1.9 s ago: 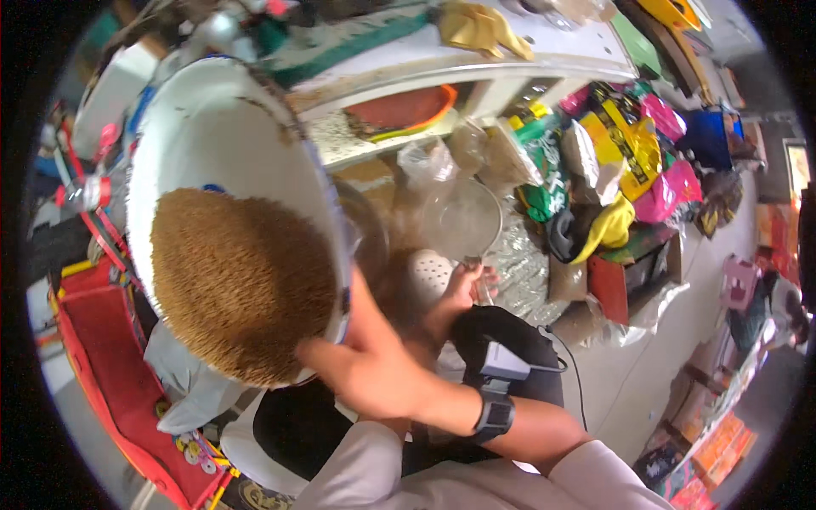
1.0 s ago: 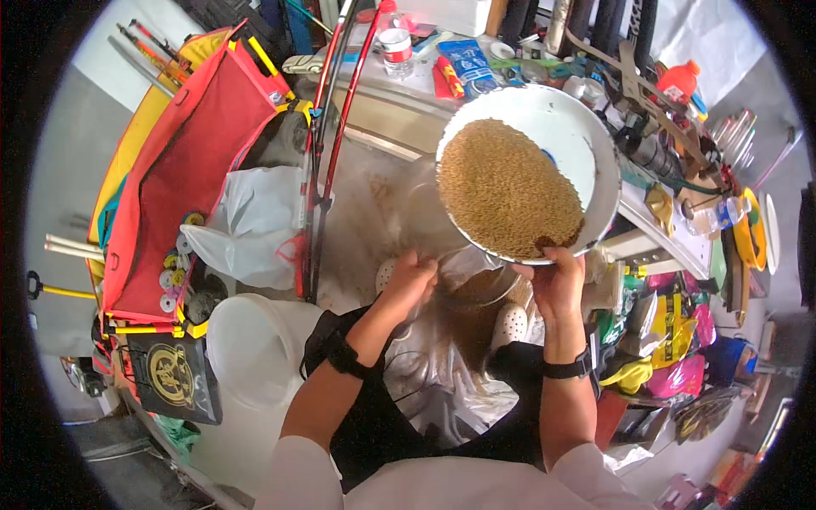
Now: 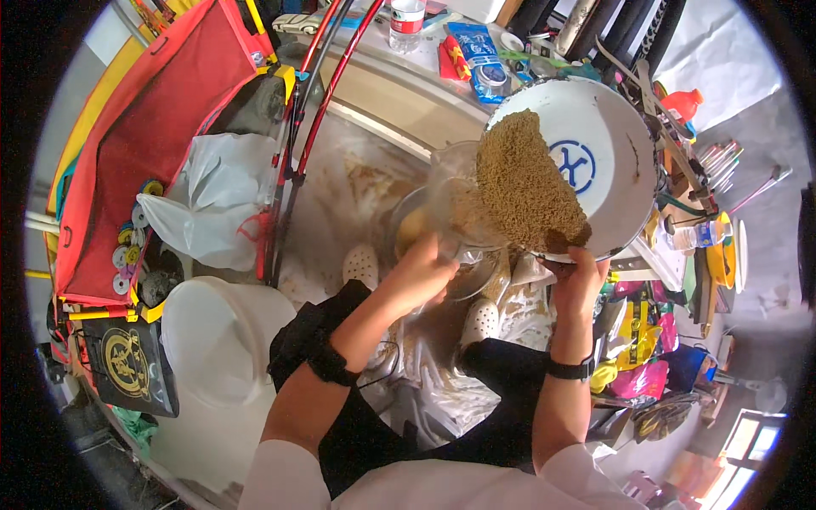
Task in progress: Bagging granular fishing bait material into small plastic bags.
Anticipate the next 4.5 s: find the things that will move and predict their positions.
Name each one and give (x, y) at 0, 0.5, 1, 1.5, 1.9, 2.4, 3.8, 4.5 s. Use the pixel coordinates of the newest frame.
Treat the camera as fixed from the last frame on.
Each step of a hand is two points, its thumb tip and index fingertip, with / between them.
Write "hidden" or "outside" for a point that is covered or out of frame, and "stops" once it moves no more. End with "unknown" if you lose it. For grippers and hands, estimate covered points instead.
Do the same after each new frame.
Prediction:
white enamel basin with blue emblem: (569, 170) (575, 168) (575, 163) (575, 157) (569, 158) (542, 165) (656, 84) (655, 89)
clear plastic scoop with handle: (464, 199) (474, 203) (479, 205) (483, 206) (487, 210) (483, 213) (511, 224) (539, 240)
left hand: (460, 263)/(455, 245) (462, 265)/(459, 253) (462, 267)/(460, 253) (461, 270)/(458, 257) (464, 271)/(459, 259) (456, 270)/(455, 255) (480, 282)/(486, 267) (507, 307)/(510, 290)
right hand: (574, 249)/(583, 220) (579, 252)/(590, 225) (581, 250)/(591, 226) (580, 248)/(590, 225) (580, 246)/(593, 229) (572, 247)/(580, 229) (681, 127)/(667, 119) (535, 312)/(508, 313)

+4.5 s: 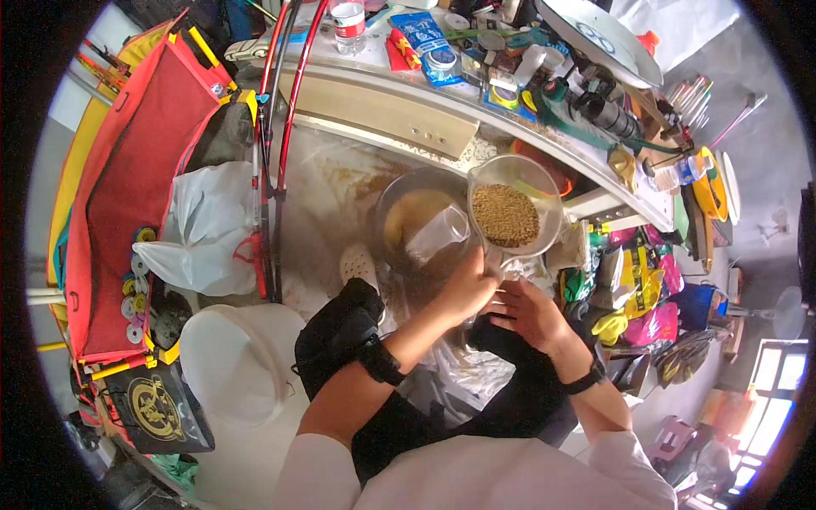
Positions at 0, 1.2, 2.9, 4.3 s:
clear plastic scoop with handle: (514, 207) (550, 207) (517, 270) (523, 258)
small clear zip bag: (436, 235) (436, 235) (458, 224) (468, 238)
left hand: (495, 276)/(496, 259) (532, 274)/(529, 266) (494, 323)/(483, 328) (491, 322)/(491, 323)
right hand: (523, 276)/(498, 282) (524, 258)/(504, 265) (478, 220)/(470, 226) (498, 234)/(485, 234)

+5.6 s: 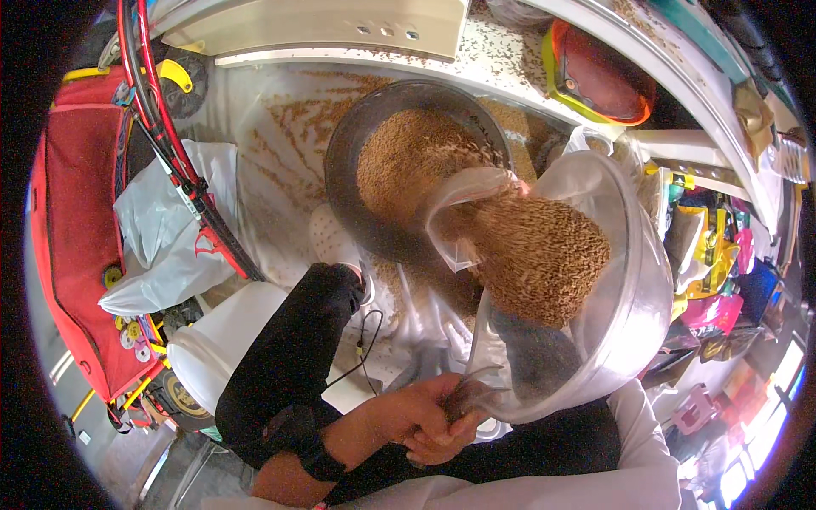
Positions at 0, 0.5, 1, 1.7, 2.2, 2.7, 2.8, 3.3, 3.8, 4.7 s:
clear plastic scoop with handle: (567, 288) (559, 296) (578, 299) (574, 293) (569, 294) (450, 223) (426, 211) (406, 175) (434, 170) hidden
small clear zip bag: (464, 217) (457, 219) (474, 215) (471, 216) (469, 217) (592, 192) (598, 190) (553, 209) (532, 230) (439, 491)
left hand: (448, 439)/(452, 431) (444, 426)/(454, 439) (439, 443)/(465, 437) (430, 435)/(453, 435) (422, 436)/(456, 431) (422, 373)/(415, 365) (410, 346)/(407, 339) (406, 255)/(404, 256) (439, 239)/(425, 220) (410, 440)/(353, 346)

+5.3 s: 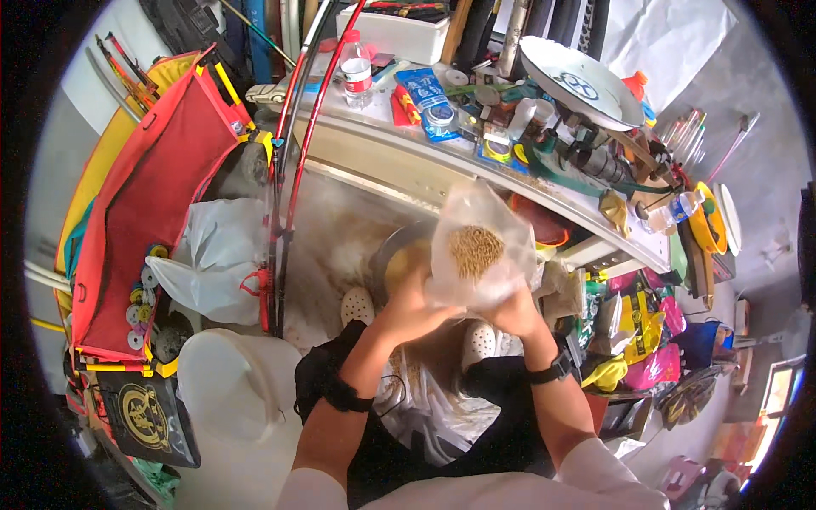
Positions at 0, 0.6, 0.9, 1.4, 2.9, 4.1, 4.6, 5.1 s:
clear plastic scoop with handle: hidden hidden hidden hidden (450, 229) (536, 152) (535, 149) (461, 246)
small clear zip bag: (481, 251) (494, 275) (489, 266) (493, 262) (438, 261) (485, 274) (454, 254) (420, 268)
left hand: (464, 304)/(455, 256) (465, 302)/(460, 251) (464, 295)/(461, 255) (456, 291)/(451, 258) (387, 286)/(387, 254) (476, 338)/(467, 281) (448, 324)/(433, 266) (390, 309)/(385, 265)
right hand: (470, 299)/(479, 258) (470, 303)/(477, 263) (473, 294)/(483, 278) (481, 290)/(484, 280) (479, 263)/(475, 275) (558, 259)/(536, 215) (570, 236)/(537, 228) (486, 304)/(484, 306)

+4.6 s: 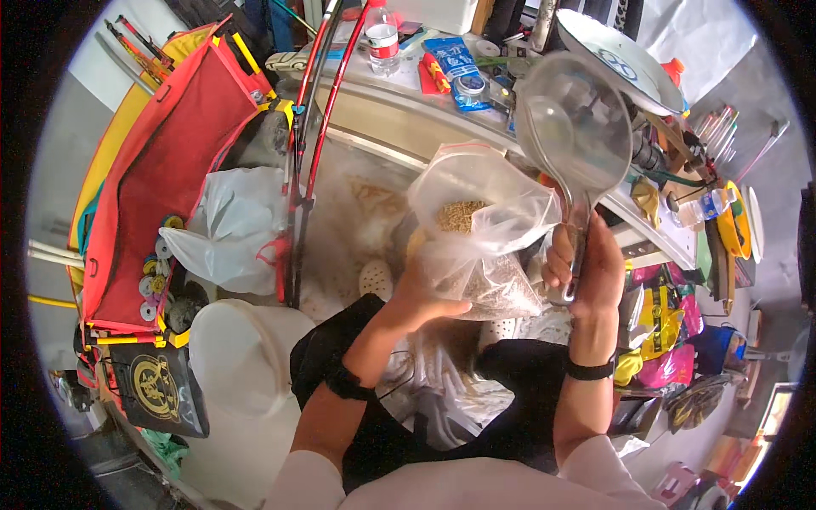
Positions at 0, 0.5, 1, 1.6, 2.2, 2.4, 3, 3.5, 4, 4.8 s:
clear plastic scoop with handle: (574, 125) (488, 223) (470, 252) (461, 270) (460, 277) (460, 277) (460, 279) (460, 280) (464, 277) (484, 240)
small clear zip bag: (481, 232) (443, 244) (439, 258) (446, 281) (447, 289) (448, 290) (445, 289) (445, 283) (451, 277) (456, 257)
left hand: (470, 306)/(458, 244) (409, 287)/(407, 239) (396, 288)/(391, 250) (400, 298)/(404, 277) (403, 301)/(406, 283) (405, 301)/(408, 284) (410, 302)/(413, 285) (410, 297)/(413, 283) (413, 294)/(414, 281) (408, 277)/(412, 264)
right hand: (606, 222)/(572, 210) (511, 287)/(508, 289) (494, 310)/(494, 311) (491, 323)/(488, 322) (489, 327)/(486, 327) (489, 326)/(486, 327) (487, 330)/(485, 330) (487, 329)/(485, 329) (489, 327)/(488, 328) (514, 295)/(504, 301)

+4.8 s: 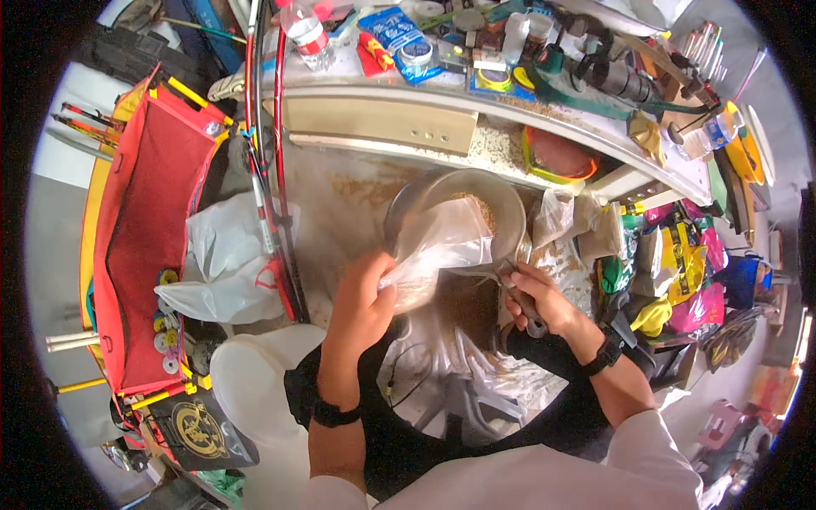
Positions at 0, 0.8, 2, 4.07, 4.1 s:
clear plastic scoop with handle: (469, 221) (525, 174) (526, 177) (512, 157) (513, 156)
small clear zip bag: (437, 250) (478, 249) (465, 236) (413, 252) (413, 252)
left hand: (389, 284)/(390, 269) (430, 292)/(429, 280) (464, 272)/(456, 269) (492, 305)/(493, 293) (492, 306)/(494, 294)
right hand: (514, 275)/(505, 283) (521, 244)/(518, 233) (507, 248)/(514, 245) (532, 261)/(528, 248) (535, 262)/(530, 248)

